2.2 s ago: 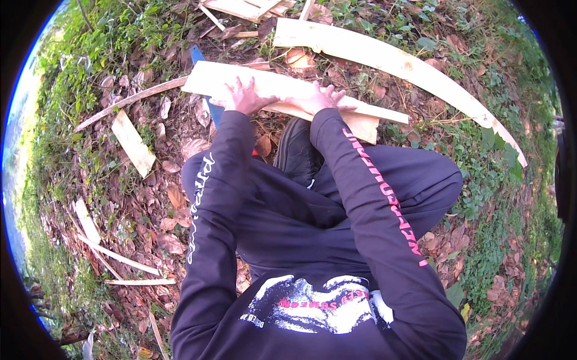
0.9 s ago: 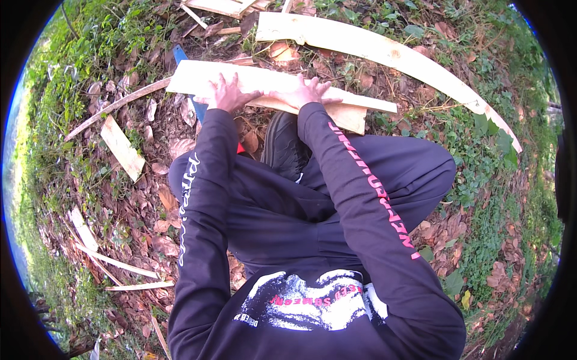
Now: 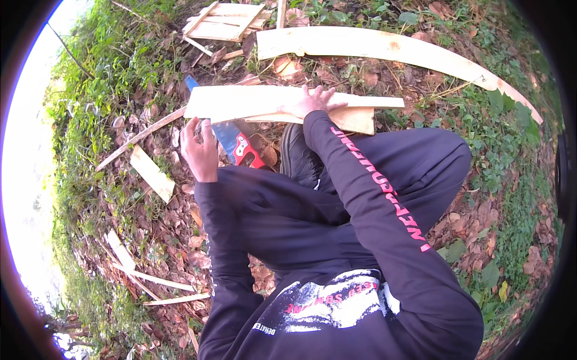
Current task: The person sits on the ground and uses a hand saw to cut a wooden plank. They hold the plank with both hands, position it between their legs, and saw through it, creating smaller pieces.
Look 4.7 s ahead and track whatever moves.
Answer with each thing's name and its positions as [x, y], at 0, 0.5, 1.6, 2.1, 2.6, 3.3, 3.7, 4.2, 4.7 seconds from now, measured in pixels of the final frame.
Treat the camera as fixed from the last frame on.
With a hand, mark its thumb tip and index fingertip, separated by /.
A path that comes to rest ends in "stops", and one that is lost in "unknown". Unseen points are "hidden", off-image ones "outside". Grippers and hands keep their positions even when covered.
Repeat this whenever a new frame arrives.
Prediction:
left hand: [206, 123]/[197, 119] [270, 111]/[237, 93] [275, 111]/[243, 93] [275, 110]/[243, 92] [273, 113]/[243, 91] [273, 112]/[246, 94] [272, 113]/[247, 94] [276, 112]/[247, 92] [278, 111]/[248, 90]

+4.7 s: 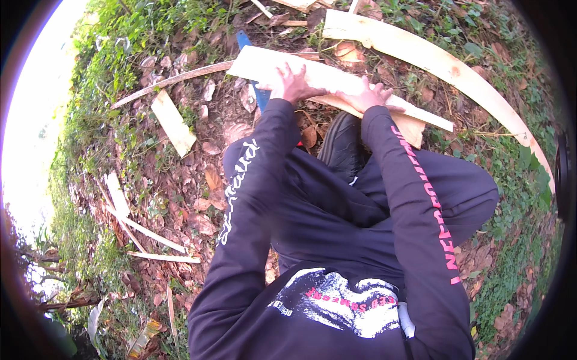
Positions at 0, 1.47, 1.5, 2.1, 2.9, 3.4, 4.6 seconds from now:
right hand: [334, 93]/[367, 77] [333, 94]/[365, 77] [333, 94]/[365, 77] [403, 99]/[407, 84] [401, 113]/[431, 91] [402, 114]/[430, 93] [396, 112]/[420, 98]

